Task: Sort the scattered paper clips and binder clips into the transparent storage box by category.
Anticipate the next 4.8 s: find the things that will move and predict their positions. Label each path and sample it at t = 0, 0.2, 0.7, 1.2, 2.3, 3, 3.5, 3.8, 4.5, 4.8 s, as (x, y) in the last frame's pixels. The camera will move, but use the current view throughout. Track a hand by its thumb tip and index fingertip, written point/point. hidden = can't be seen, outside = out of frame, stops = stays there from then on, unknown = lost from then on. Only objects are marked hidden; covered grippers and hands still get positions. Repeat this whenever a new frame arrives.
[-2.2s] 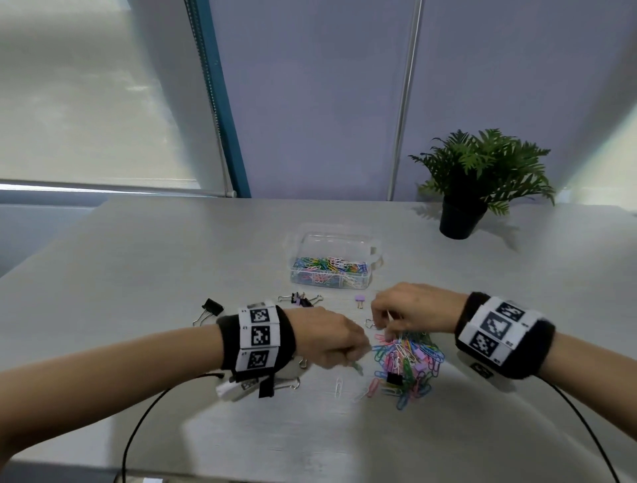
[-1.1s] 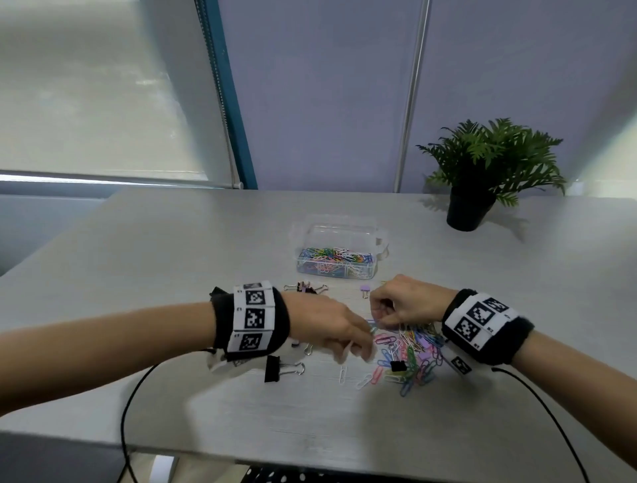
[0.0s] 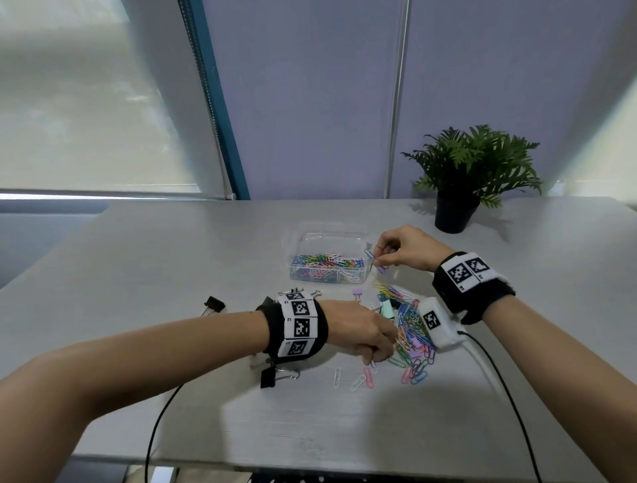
pile of colored paper clips: (410, 339) (410, 339) (410, 339) (396, 333) (340, 333) stops
blue and red paper clips: (374, 261) (349, 242) hidden hidden hidden hidden hidden hidden hidden hidden
yellowish paper clips: hidden hidden hidden hidden hidden hidden (375, 266) (350, 245) hidden hidden
left hand: (373, 348)/(373, 352) (371, 354)/(374, 355) (351, 357)/(362, 352) (308, 238)/(308, 236) (391, 288)/(393, 279) (352, 311)/(358, 304) (348, 300)/(355, 295) (331, 285)/(342, 287) (342, 305)/(349, 304) (344, 314)/(350, 305)
right hand: (375, 265)/(376, 260) (355, 248)/(356, 244) (336, 242)/(334, 240) (425, 357)/(417, 300) (402, 316)/(393, 310) (376, 324)/(379, 323) (366, 256)/(367, 253) (345, 240)/(343, 237) (382, 311)/(373, 287) (383, 309)/(387, 302)

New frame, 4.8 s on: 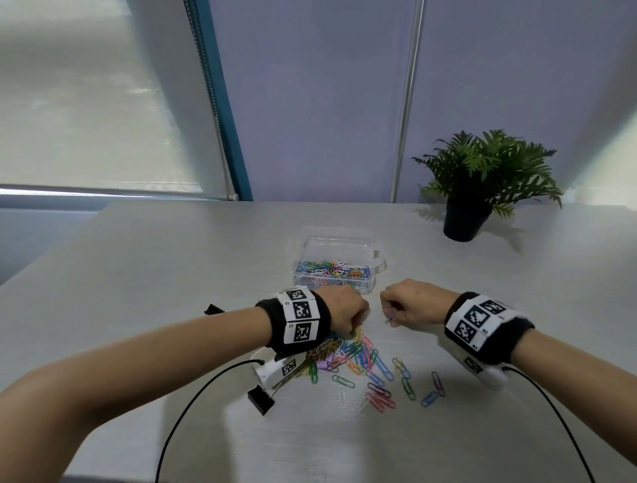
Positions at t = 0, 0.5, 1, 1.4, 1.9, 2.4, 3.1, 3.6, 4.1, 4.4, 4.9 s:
blue and pink paper clips: (390, 319) (376, 263) hidden hidden hidden hidden hidden hidden hidden hidden hidden
blue and dark pink paper clips: (434, 391) (434, 391) (434, 391) (434, 391) (434, 390) (434, 389) (432, 393) (366, 265) hidden hidden hidden
blue and yellow paper clips: hidden hidden hidden hidden hidden hidden (373, 303) (326, 255) hidden hidden hidden
pink paper clips: hidden hidden hidden hidden hidden hidden hidden (380, 403) (380, 403) (380, 403) (376, 366)
left hand: (350, 326)/(356, 317) (329, 259)/(331, 260) (319, 263)/(321, 254) (367, 345)/(380, 328) (384, 373)/(391, 360) (383, 354)/(382, 346) (372, 305)/(370, 299) (322, 257)/(323, 252) (344, 303)/(349, 300) (362, 353)/(373, 335) (361, 348)/(369, 332)
right hand: (390, 321)/(395, 315) (374, 270)/(376, 265) (362, 265)/(362, 262) (415, 325)/(412, 304) (421, 400)/(419, 365) (420, 364)/(421, 369) (439, 398)/(439, 388) (370, 274)/(374, 266) (371, 321)/(378, 313) (383, 409)/(370, 351) (377, 373)/(381, 362)

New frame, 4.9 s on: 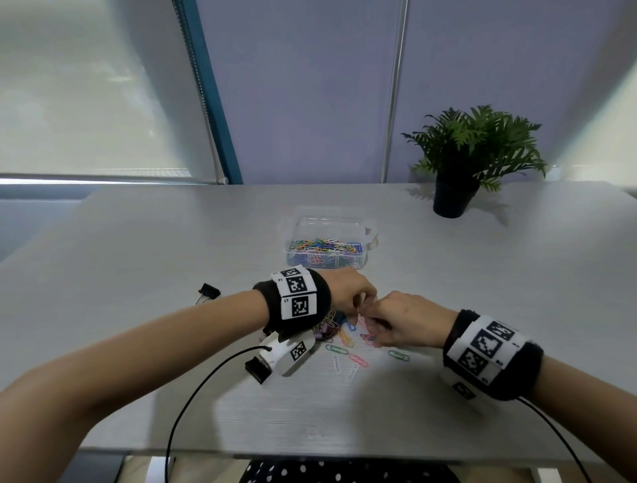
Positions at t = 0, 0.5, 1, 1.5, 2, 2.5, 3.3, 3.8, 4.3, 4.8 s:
small bunch of mixed paper clips: hidden (343, 251) (321, 236) hidden hidden hidden hidden hidden hidden hidden
pink paper clips: (369, 335) (378, 258) (347, 240) hidden hidden hidden hidden hidden hidden hidden
left hand: (355, 320)/(362, 305) (346, 270)/(353, 260) (309, 231)/(323, 235) (344, 310)/(345, 292) (339, 301)/(347, 304) (327, 235)/(328, 230) (319, 259)/(327, 264) (357, 330)/(362, 318) (352, 326)/(358, 326) (351, 323)/(361, 323)
right hand: (370, 341)/(374, 330) (379, 270)/(383, 266) (345, 239)/(346, 236) (363, 319)/(349, 295) (367, 317)/(376, 313) (365, 263)/(364, 264) (355, 279)/(348, 276) (356, 283)/(354, 285) (369, 271)/(363, 270) (342, 246)/(341, 245)

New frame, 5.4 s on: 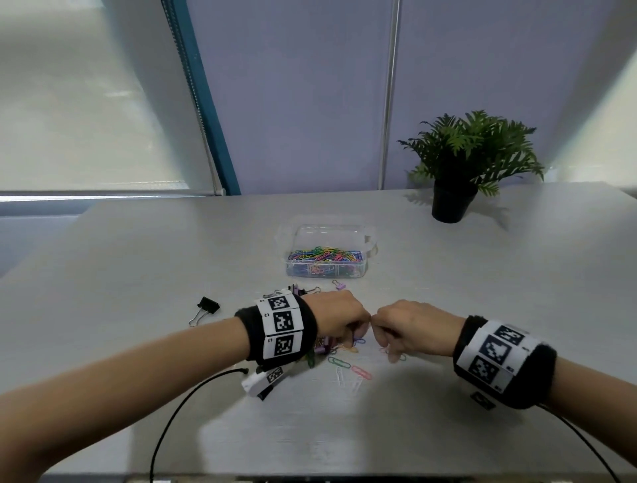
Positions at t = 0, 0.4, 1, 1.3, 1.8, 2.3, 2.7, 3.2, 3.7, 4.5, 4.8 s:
dark green paper clip: (393, 358) (386, 352) (370, 296) (363, 271) (353, 232) hidden hidden hidden hidden hidden hidden
blue paper clips: hidden hidden (363, 315) (351, 258) (320, 231) hidden hidden hidden hidden hidden hidden
left hand: (344, 334)/(353, 336) (350, 345)/(362, 332) (357, 317)/(355, 312) (344, 270)/(340, 261) (316, 237)/(315, 234) (308, 281)/(313, 287) (315, 326)/(322, 314) (335, 323)/(335, 312) (333, 323)/(337, 317) (315, 233)/(323, 230) (320, 292)/(320, 290)
right hand: (391, 352)/(383, 343) (387, 339)/(389, 347) (362, 362)/(353, 366) (363, 368)/(363, 368) (349, 232)/(350, 227) (336, 314)/(328, 310) (348, 323)/(347, 321) (364, 327)/(356, 315) (363, 321)/(362, 317) (340, 236)/(340, 231) (342, 295)/(349, 290)

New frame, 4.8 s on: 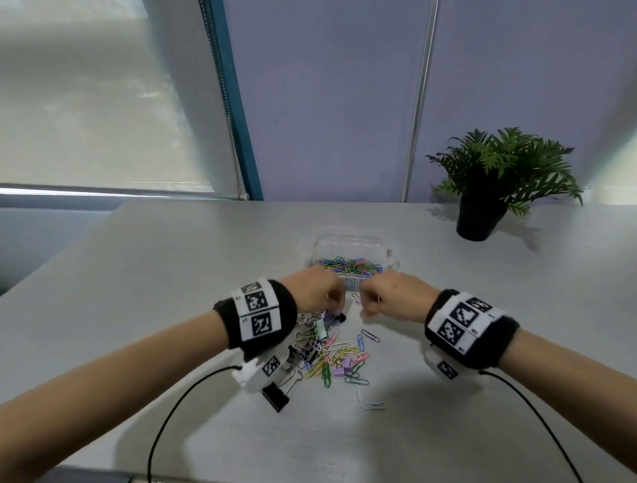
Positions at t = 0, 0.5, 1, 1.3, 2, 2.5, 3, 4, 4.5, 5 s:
mint green binder clip: (320, 329) (320, 329) (320, 329) (320, 329) (320, 329) (320, 329) (320, 329) (320, 329) (320, 329) (313, 303)
small black binder clip: (339, 318) (339, 318) (339, 318) (339, 318) (339, 318) (339, 318) (339, 318) (339, 318) (339, 318) (369, 311)
white and pink paper clips: hidden hidden (350, 327) (343, 278) hidden hidden hidden hidden hidden hidden
purple and white paper clips: hidden hidden (378, 339) (382, 288) hidden hidden hidden hidden hidden hidden
green paper clips: hidden hidden (327, 378) (327, 378) (327, 378) (327, 378) (339, 366) (338, 255) hidden hidden
green paper clips: hidden hidden (357, 381) (357, 381) (357, 381) (365, 372) (373, 364) (369, 249) hidden hidden
left hand: (340, 306)/(339, 303) (333, 340)/(338, 328) (339, 320)/(344, 319) (332, 277)/(340, 280) (328, 297)/(334, 300) (334, 359)/(336, 342) (332, 355)/(336, 346) (332, 253)/(337, 253) (328, 275)/(329, 273) (322, 320)/(313, 294)
right hand: (363, 310)/(370, 306) (364, 331)/(363, 340) (377, 328)/(372, 327) (377, 284)/(378, 280) (360, 299)/(357, 299) (357, 396)/(354, 354) (376, 351)/(370, 352) (376, 258)/(376, 251) (350, 286)/(344, 285) (376, 311)/(369, 305)

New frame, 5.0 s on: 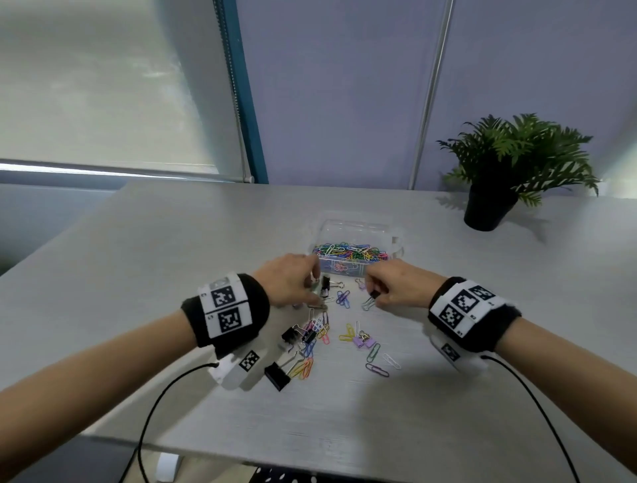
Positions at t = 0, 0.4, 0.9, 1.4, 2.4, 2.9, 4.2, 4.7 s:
mint green binder clip: (317, 287) hidden hidden hidden hidden (296, 300) hidden hidden
small black binder clip: (372, 297) hidden hidden hidden hidden (391, 301) (391, 301) hidden
left hand: (325, 304)/(316, 278) (306, 296)/(320, 287) (319, 307)/(326, 305) (323, 302)/(332, 298) (306, 297)/(308, 296) (327, 246)/(332, 247) (318, 296)/(327, 292) (330, 344)/(329, 317)
right hand: (379, 297)/(372, 291) (340, 304)/(339, 291) (356, 303)/(343, 300) (353, 311)/(338, 296) (328, 327)/(332, 303) (329, 333)/(323, 321) (350, 260)/(343, 256) (353, 359)/(339, 318)

